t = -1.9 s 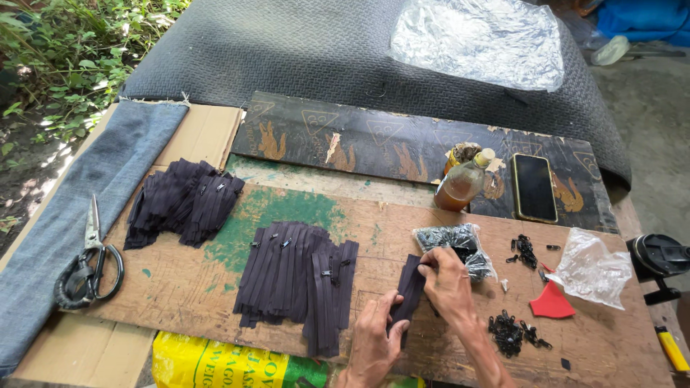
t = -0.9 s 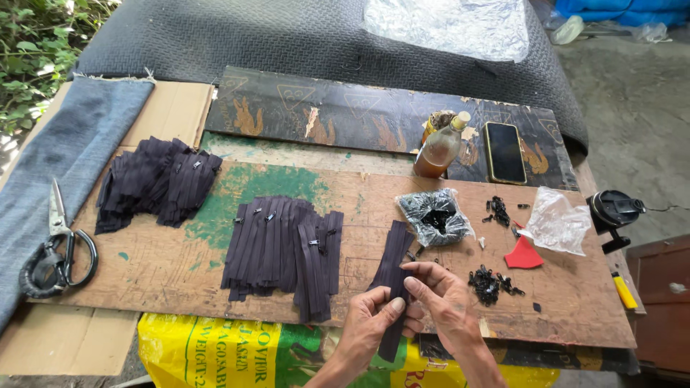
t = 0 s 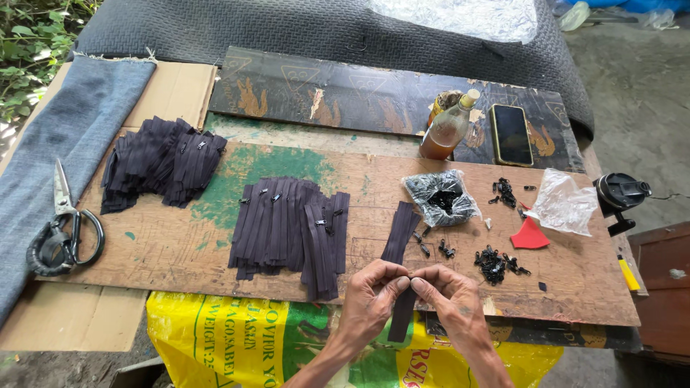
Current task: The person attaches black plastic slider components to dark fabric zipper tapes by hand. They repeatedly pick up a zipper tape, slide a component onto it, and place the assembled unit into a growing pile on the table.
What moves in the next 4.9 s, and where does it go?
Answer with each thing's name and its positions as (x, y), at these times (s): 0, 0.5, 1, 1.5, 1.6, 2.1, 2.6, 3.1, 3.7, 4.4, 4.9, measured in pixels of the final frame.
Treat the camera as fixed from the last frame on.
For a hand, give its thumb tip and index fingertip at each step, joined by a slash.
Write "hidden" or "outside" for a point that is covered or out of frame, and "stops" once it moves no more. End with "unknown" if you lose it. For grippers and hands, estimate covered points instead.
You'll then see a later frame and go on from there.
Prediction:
dark zipper tape: (403, 308) (402, 311) (404, 309) (405, 327) (404, 325) (384, 305) (390, 302) (399, 297) (402, 284) (398, 284) (393, 266)
black zipper slider: (424, 249) (424, 249) (424, 249) (424, 249) (424, 249) (423, 244) (415, 270) (420, 263) (418, 249) (413, 252) (407, 235)
left hand: (407, 280)/(406, 277) (402, 281)/(403, 280) (402, 280)/(399, 282) (409, 301)/(408, 294) (407, 298)/(409, 294) (394, 282)/(392, 281) (409, 287)/(406, 280) (412, 269)/(412, 270) (412, 253)/(414, 256) (408, 255)/(411, 264) (399, 241)/(401, 248)
right hand: (415, 284)/(411, 278) (412, 286)/(409, 282) (418, 275)/(414, 274) (420, 281)/(416, 280) (418, 282)/(415, 281) (429, 252)/(430, 247) (425, 279)/(422, 270) (429, 275)/(426, 266) (426, 253)/(422, 246) (418, 259)/(415, 254) (424, 242)/(414, 231)

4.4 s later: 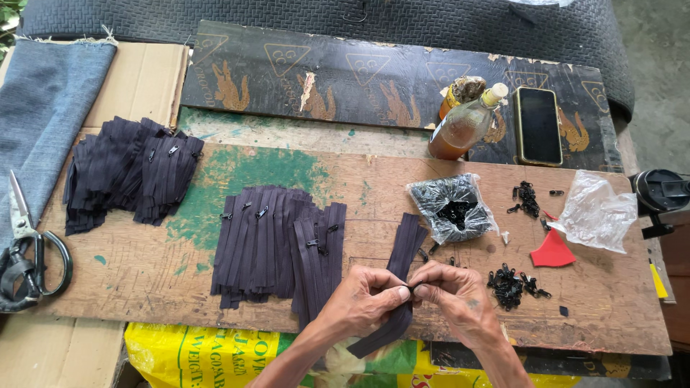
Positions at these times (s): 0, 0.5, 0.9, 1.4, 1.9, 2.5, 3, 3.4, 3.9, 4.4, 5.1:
dark zipper tape: (395, 323) (389, 304) (394, 309) (392, 313) (395, 313) (399, 313) (398, 314) (398, 315) (402, 315) stops
black zipper slider: (412, 290) (405, 274) (404, 292) (403, 298) (408, 294) stops
left hand: (406, 292)/(409, 300) (396, 276)/(398, 282) (394, 288)/(396, 294) (397, 298)/(396, 303) (402, 294)/(401, 296) (401, 290)/(405, 294) stops
right hand: (418, 292)/(415, 285) (424, 278)/(414, 261) (416, 296)/(414, 264) (412, 303)/(409, 271) (417, 302)/(414, 280) (417, 299)/(414, 282) (417, 298)/(413, 281) (417, 297)/(414, 280) (418, 298)/(415, 284) stops

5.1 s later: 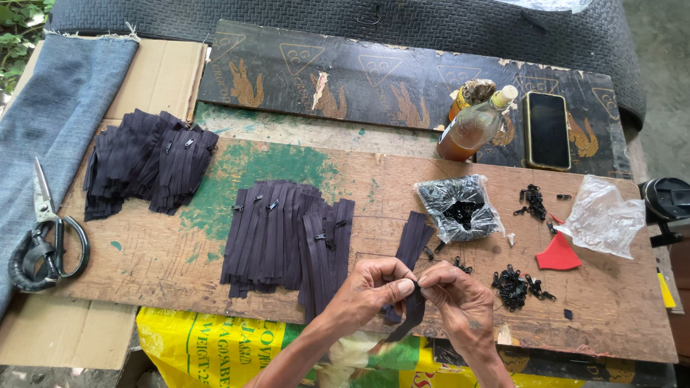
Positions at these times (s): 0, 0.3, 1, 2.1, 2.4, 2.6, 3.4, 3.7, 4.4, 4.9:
dark zipper tape: (412, 311) (412, 312) (407, 306) (406, 299) (374, 300) (318, 264) (323, 250) (329, 243) stops
dark zipper tape: hidden hidden hidden hidden hidden hidden (401, 260) (401, 260) (407, 258) (420, 278)
black zipper slider: (417, 285) (417, 286) (414, 287) (410, 290) (377, 290) (370, 278) (344, 235) (336, 221) stops
left hand: (411, 284)/(414, 287) (411, 286)/(413, 290) (409, 278)/(408, 280) (404, 259)/(403, 270) (374, 257)/(375, 264) (331, 217)/(324, 217) (329, 198)/(324, 189) (329, 197)/(322, 182) (395, 298)/(395, 277) (416, 309)/(400, 269)
right hand: (423, 290)/(423, 285) (422, 292)/(422, 286) (431, 289)/(433, 282) (423, 291)/(417, 287) (411, 294)/(408, 280) (391, 302)/(390, 289) (329, 310)/(329, 283) (352, 305)/(351, 289) (411, 243)/(414, 211) (430, 257)/(435, 237)

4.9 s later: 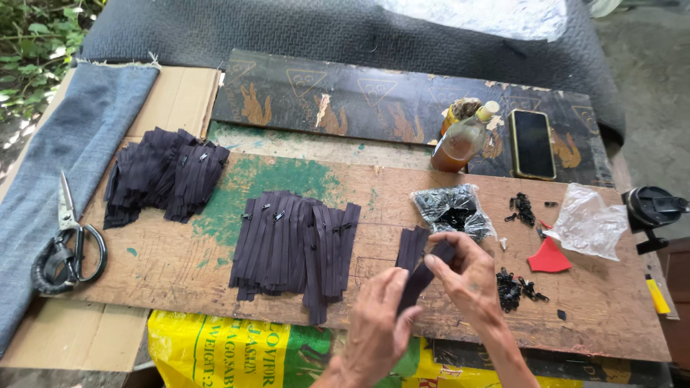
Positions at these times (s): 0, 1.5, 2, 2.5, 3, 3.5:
dark zipper tape: (420, 278) (404, 347) (408, 332) (407, 303) (402, 301) (412, 309)
black zipper slider: (425, 259) (425, 259) (425, 259) (437, 247) (447, 258) (442, 276)
left hand: (417, 310)/(401, 272) (407, 319)/(408, 316) (414, 312)/(412, 309) (410, 280)/(409, 284) (405, 276)/(405, 281) (416, 281)/(420, 285)
right hand: (430, 261)/(433, 241) (421, 317)/(419, 313) (425, 290)/(419, 290) (443, 256)/(444, 249) (454, 267)/(456, 259) (451, 278)/(443, 269)

